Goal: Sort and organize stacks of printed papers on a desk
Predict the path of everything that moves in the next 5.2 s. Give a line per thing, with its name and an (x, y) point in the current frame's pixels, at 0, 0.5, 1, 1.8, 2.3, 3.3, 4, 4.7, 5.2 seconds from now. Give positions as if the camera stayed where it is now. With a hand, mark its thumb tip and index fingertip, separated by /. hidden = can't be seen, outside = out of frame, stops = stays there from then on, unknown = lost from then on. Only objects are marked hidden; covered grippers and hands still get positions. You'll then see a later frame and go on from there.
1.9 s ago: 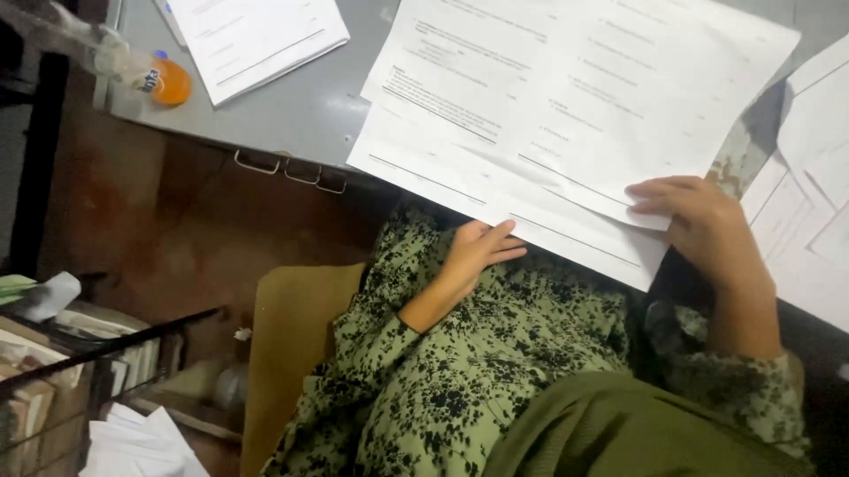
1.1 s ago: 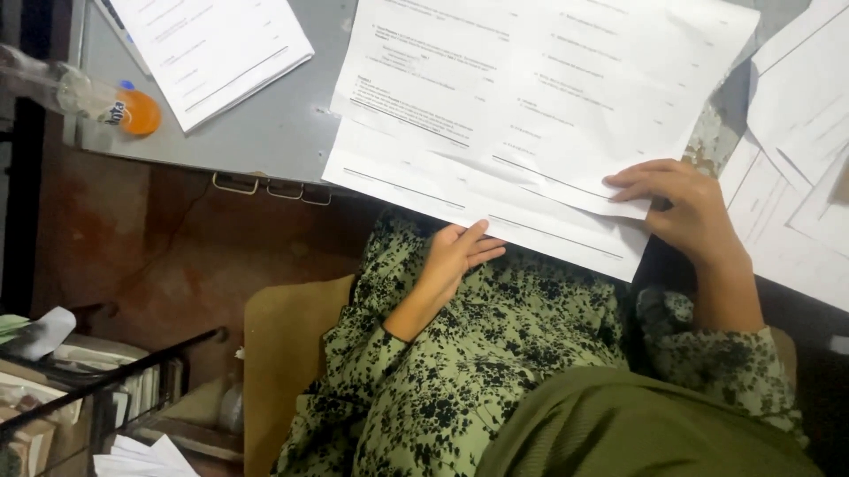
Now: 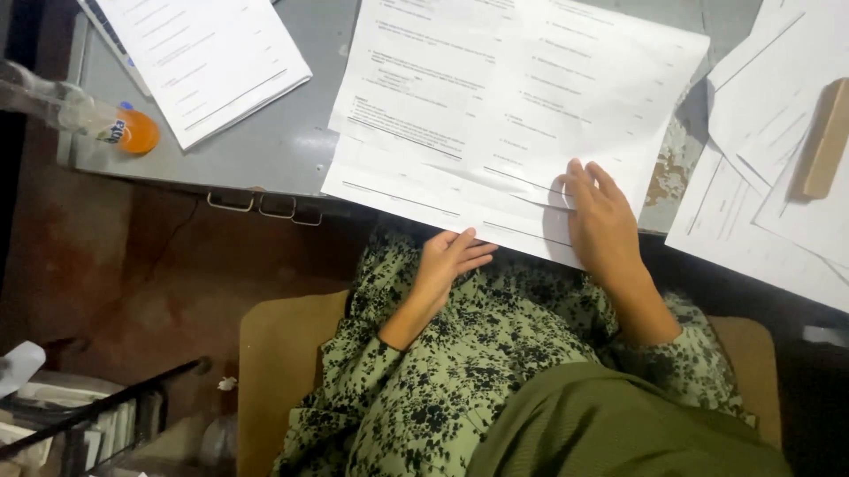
large printed paper sheet: (504, 113) (503, 115) (469, 114) (514, 108) (488, 116) (492, 118) (483, 101) (486, 99) (489, 91)
left hand: (474, 231)/(478, 235) (454, 225)/(467, 228) (392, 170)/(380, 163) (514, 205)/(523, 192) (498, 273)/(502, 257) (450, 226)/(450, 218) (456, 209)/(461, 211) (469, 218)/(470, 218) (470, 217)/(472, 217)
right hand: (575, 200)/(562, 179) (578, 214)/(556, 204) (562, 278)/(552, 234) (628, 250)/(666, 255) (539, 249)/(589, 159) (545, 226)/(530, 201) (500, 205)/(483, 186) (495, 210)/(488, 205) (496, 210)/(490, 206)

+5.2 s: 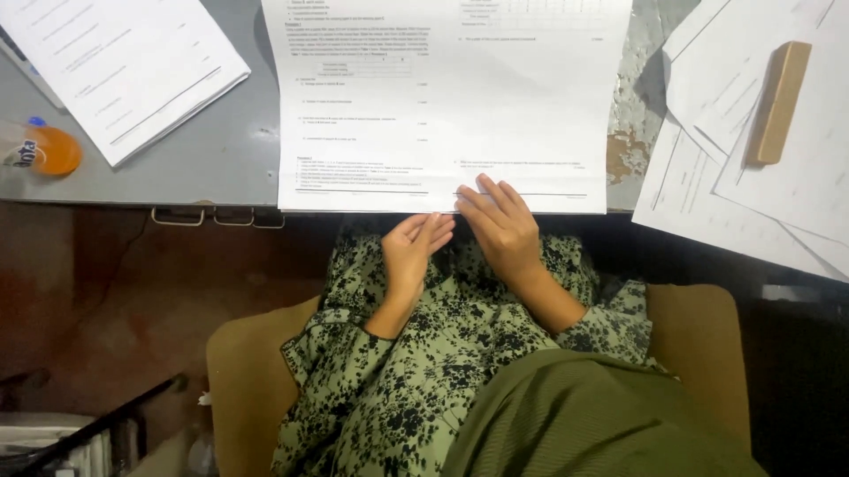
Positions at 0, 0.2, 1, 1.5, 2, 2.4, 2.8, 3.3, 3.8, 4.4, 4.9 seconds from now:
large printed paper sheet: (444, 82) (447, 76) (448, 78) (462, 105) (472, 98) (472, 81) (470, 72) (468, 73) (476, 83) stops
left hand: (438, 215)/(440, 214) (437, 215)/(438, 215) (437, 215)/(440, 215) (411, 198)/(414, 194) (364, 78)/(355, 74) (371, 67)/(358, 62) (370, 64)/(357, 56) (372, 72)/(361, 60) (374, 95)/(359, 82) (370, 88)/(361, 80) (367, 87)/(356, 79)
right hand: (464, 207)/(457, 204) (463, 207)/(458, 204) (464, 209)/(459, 205) (460, 216)/(450, 209) (425, 181)/(396, 115) (421, 172)/(410, 103) (415, 168)/(413, 100) (421, 163)/(411, 93) (416, 168)/(412, 99) (407, 171)/(410, 102) (405, 172)/(408, 101)

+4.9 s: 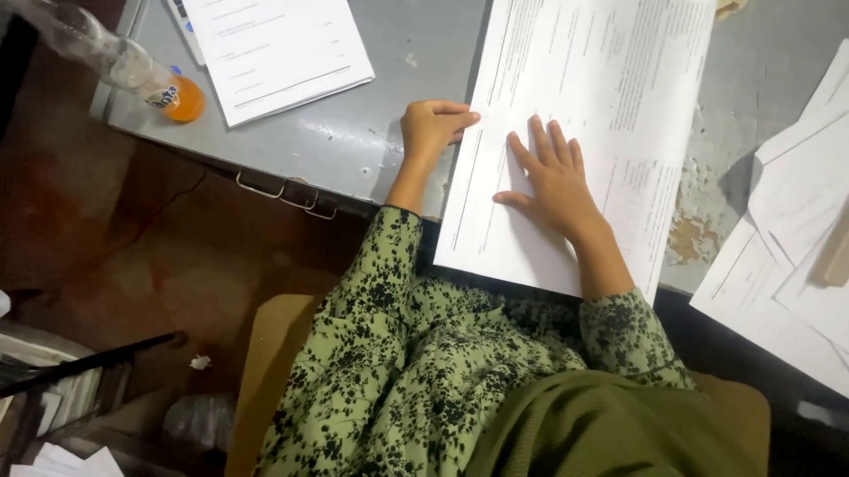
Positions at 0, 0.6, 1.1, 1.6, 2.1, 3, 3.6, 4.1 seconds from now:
large printed paper sheet: (581, 135) (579, 137) (576, 144) (567, 136) (560, 111) (549, 79) (557, 83) (544, 86)
left hand: (479, 117)/(468, 107) (478, 119)/(467, 106) (481, 120)/(466, 108) (473, 111)/(449, 91) (461, 84)/(436, 71) (447, 55)/(435, 36) (474, 40)/(477, 32) (605, 131)/(604, 99)
right hand: (490, 200)/(509, 138) (490, 202)/(509, 138) (486, 180)/(496, 131) (547, 169)/(582, 132) (616, 152)/(643, 124) (612, 134)/(639, 98) (614, 138)/(630, 103) (605, 160)/(630, 130)

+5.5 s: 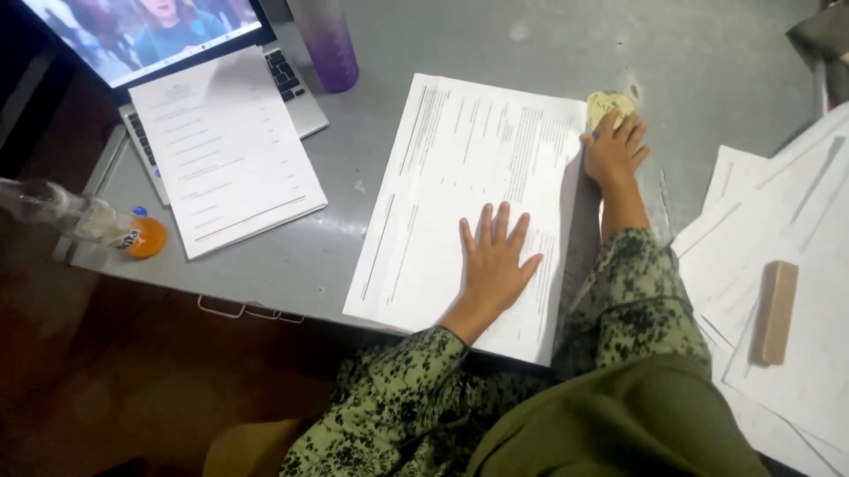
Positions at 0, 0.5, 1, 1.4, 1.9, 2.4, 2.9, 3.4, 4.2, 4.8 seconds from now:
large printed paper sheet: (467, 209) (480, 213) (481, 219) (481, 210) (480, 197) (474, 198) (477, 204) (474, 213) (494, 294) (501, 297)
brown wooden block: (775, 313) (775, 313) (771, 294) (579, 261) (587, 140) (583, 163) (581, 302) (611, 415) (787, 343) (787, 343)
left hand: (541, 257)/(526, 217) (547, 257)/(532, 215) (552, 257)/(534, 217) (556, 250)/(536, 207) (560, 245)/(533, 201) (554, 241)/(529, 198) (550, 246)/(533, 207) (552, 248)/(531, 205) (510, 343)/(522, 299) (484, 348)/(491, 334)
right hand: (584, 134)/(615, 110) (640, 148)/(683, 127) (765, 303)/(766, 252) (575, 261)/(571, 220) (587, 139)/(577, 115) (582, 161)/(572, 144) (580, 316)/(567, 276) (629, 426)/(600, 381) (627, 330)/(595, 379) (635, 344)/(627, 356)

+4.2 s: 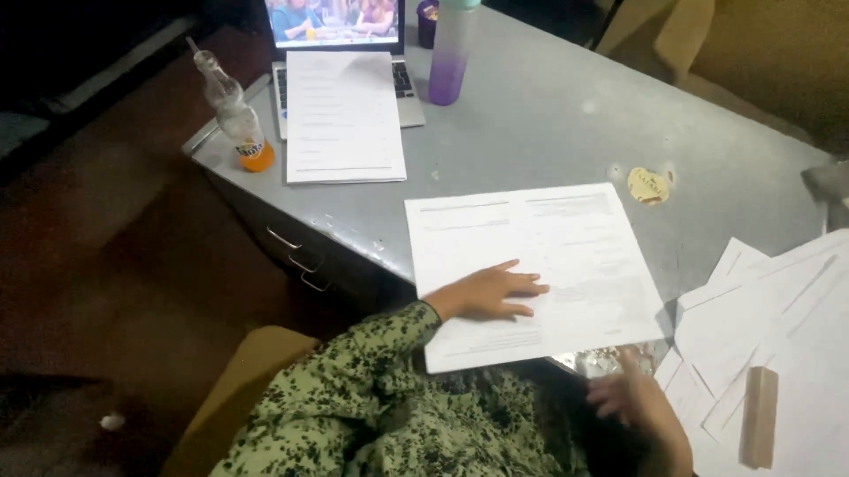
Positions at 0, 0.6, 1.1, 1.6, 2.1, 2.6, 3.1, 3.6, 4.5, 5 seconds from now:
large printed paper sheet: (531, 276) (530, 289) (527, 270) (502, 260) (511, 247) (511, 248) (520, 245) (523, 229) (530, 228) (522, 232)
left hand: (534, 316)/(551, 289) (513, 312)/(519, 307) (508, 232)/(508, 252) (420, 307)/(415, 307) (443, 281)/(442, 280) (449, 277)/(443, 278) (456, 276)/(447, 276) (449, 224)/(443, 219) (465, 223)/(457, 210) (449, 221)/(452, 206)
right hand: (630, 346)/(591, 388) (632, 367)/(622, 380) (533, 318)/(523, 290) (496, 316)/(484, 294) (460, 314)/(453, 289) (455, 318)/(452, 292) (456, 326)/(469, 287) (547, 310)/(539, 286) (535, 313)/(528, 287) (538, 308)/(535, 286)

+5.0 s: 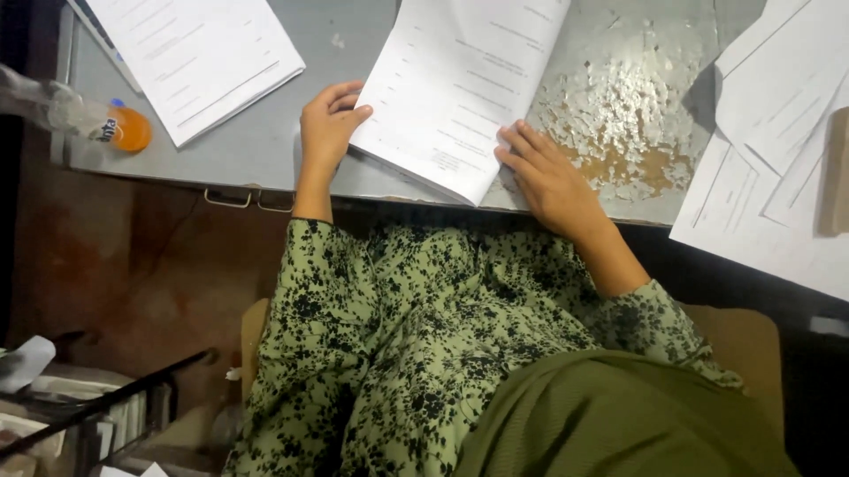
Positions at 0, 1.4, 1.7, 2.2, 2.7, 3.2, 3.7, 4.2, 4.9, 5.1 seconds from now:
large printed paper sheet: (460, 82) (467, 64) (466, 54) (468, 56) (472, 61) (469, 57) (458, 65) (455, 69) (435, 92) (434, 91)
brown wooden block: (837, 172) (837, 172) (838, 171) (537, 179) (620, 52) (507, 132) (531, 88) (479, 121) (572, 124) (554, 115)
left hand: (367, 110)/(363, 86) (478, 183)/(489, 154) (485, 184)/(500, 155) (486, 182)/(493, 151) (487, 185)/(489, 162) (485, 183)/(490, 164) (458, 179)/(475, 149) (420, 181)/(414, 123) (518, 139)/(505, 110) (505, 124)/(506, 105)
right hand: (511, 175)/(498, 150) (541, 210)/(518, 198) (816, 139)/outside (525, 152)/(538, 141) (588, 10)/(588, 8) (503, 100)/(506, 86) (502, 52)/(505, 53) (446, 101)/(446, 85) (558, 97)/(553, 93) (535, 93)/(518, 80)

